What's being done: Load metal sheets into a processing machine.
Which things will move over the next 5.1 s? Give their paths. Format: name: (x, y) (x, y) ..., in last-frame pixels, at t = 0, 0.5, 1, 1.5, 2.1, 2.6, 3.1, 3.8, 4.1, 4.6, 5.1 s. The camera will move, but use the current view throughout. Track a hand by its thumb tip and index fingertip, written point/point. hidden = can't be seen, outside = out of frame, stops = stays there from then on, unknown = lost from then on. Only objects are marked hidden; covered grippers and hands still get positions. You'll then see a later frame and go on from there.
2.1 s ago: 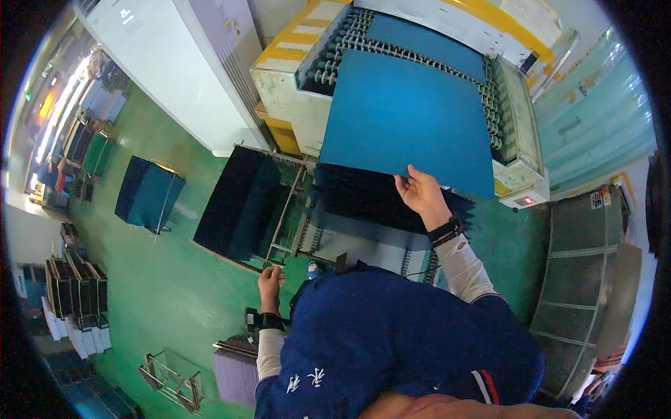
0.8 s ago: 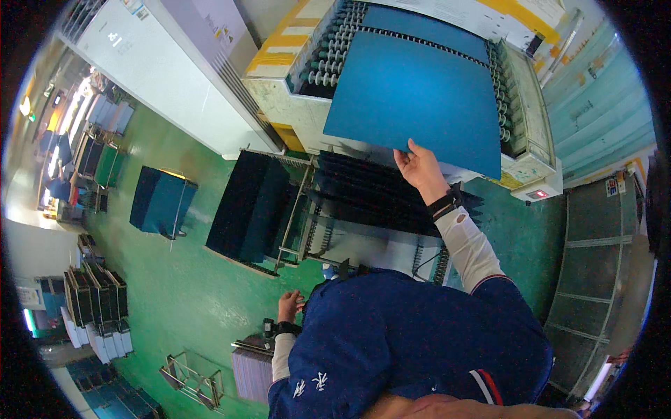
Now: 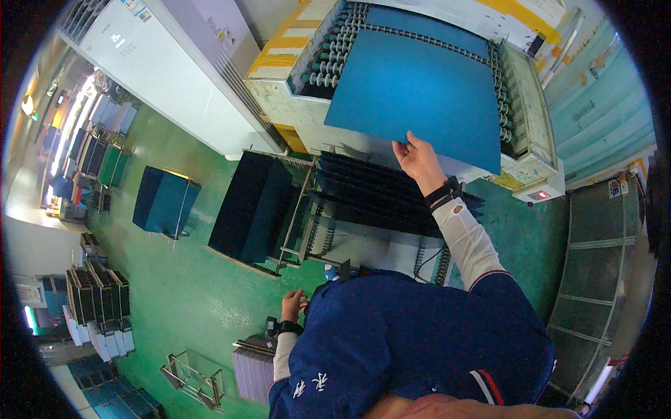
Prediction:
blue metal sheet: (418, 91) (416, 95) (155, 189) stops
left hand: (301, 291)/(302, 292) (302, 296)/(302, 295) (303, 286)/(305, 287) (302, 284)/(305, 288) (309, 289)/(306, 289) (318, 292)/(315, 293) (316, 290)/(314, 293) stops
right hand: (410, 131)/(409, 137) (410, 132)/(404, 137) (379, 220)/(375, 213) (385, 239)/(386, 226) (396, 232)/(403, 220) stops

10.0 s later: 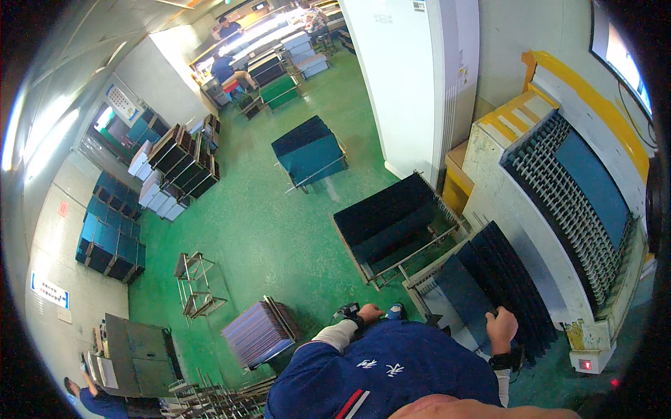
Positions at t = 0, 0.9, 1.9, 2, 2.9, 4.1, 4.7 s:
blue metal sheet: (465, 297) (464, 296) (517, 273) (535, 256) (574, 242) (594, 224) (594, 224)
right hand: (489, 316)/(500, 312) (490, 312)/(499, 305) (564, 315)/(575, 301) (579, 309)/(584, 301) (575, 296)/(574, 292) (565, 264)/(561, 264) (562, 266)/(556, 264)

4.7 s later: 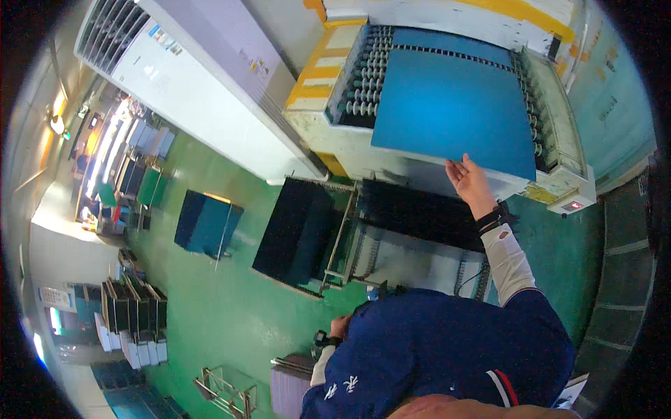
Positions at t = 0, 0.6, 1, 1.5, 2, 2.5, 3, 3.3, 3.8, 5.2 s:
blue metal sheet: (456, 108) (446, 69) stops
right hand: (464, 156)/(458, 159) (421, 242)/(421, 231) (431, 252)/(433, 236) (436, 251)/(441, 242) (433, 246)/(438, 238) stops

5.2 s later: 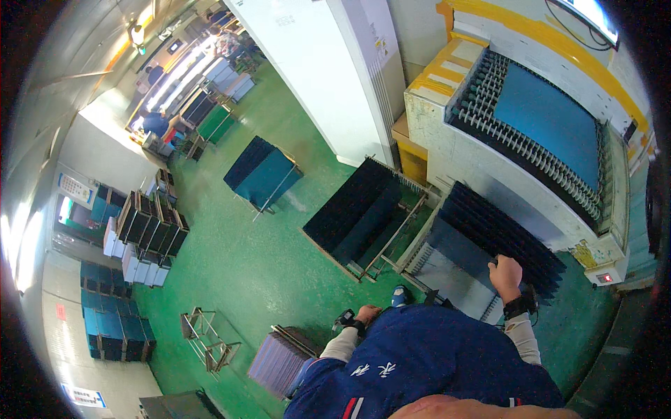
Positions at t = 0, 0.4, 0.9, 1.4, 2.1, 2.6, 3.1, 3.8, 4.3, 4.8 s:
blue metal sheet: (464, 250) (464, 250) (464, 250) (464, 250) (464, 250) (466, 260) (474, 250) (554, 205) (553, 188) (536, 174)
right hand: (491, 265)/(498, 261) (491, 265)/(498, 262) (491, 266)/(498, 261) (491, 265)/(498, 260) (493, 265)/(500, 264) (495, 263)/(503, 256) (524, 260)/(534, 247) (600, 277)/(599, 272) (564, 246)/(562, 243) (526, 226)/(522, 224)

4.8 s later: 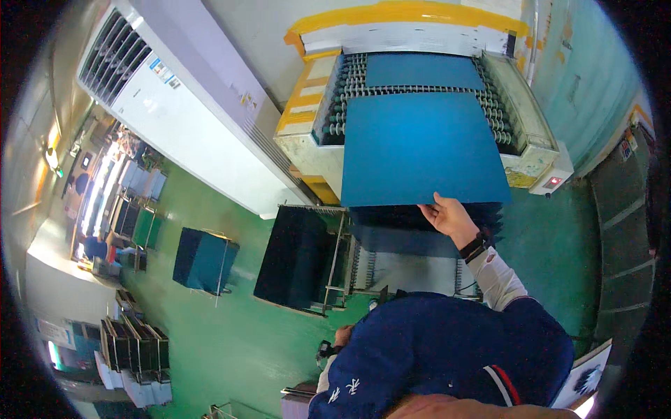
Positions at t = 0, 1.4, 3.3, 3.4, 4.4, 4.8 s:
blue metal sheet: (421, 145) (433, 124) (410, 119) stops
right hand: (438, 194)/(434, 193) (439, 173)/(437, 179) (428, 239)/(433, 235) stops

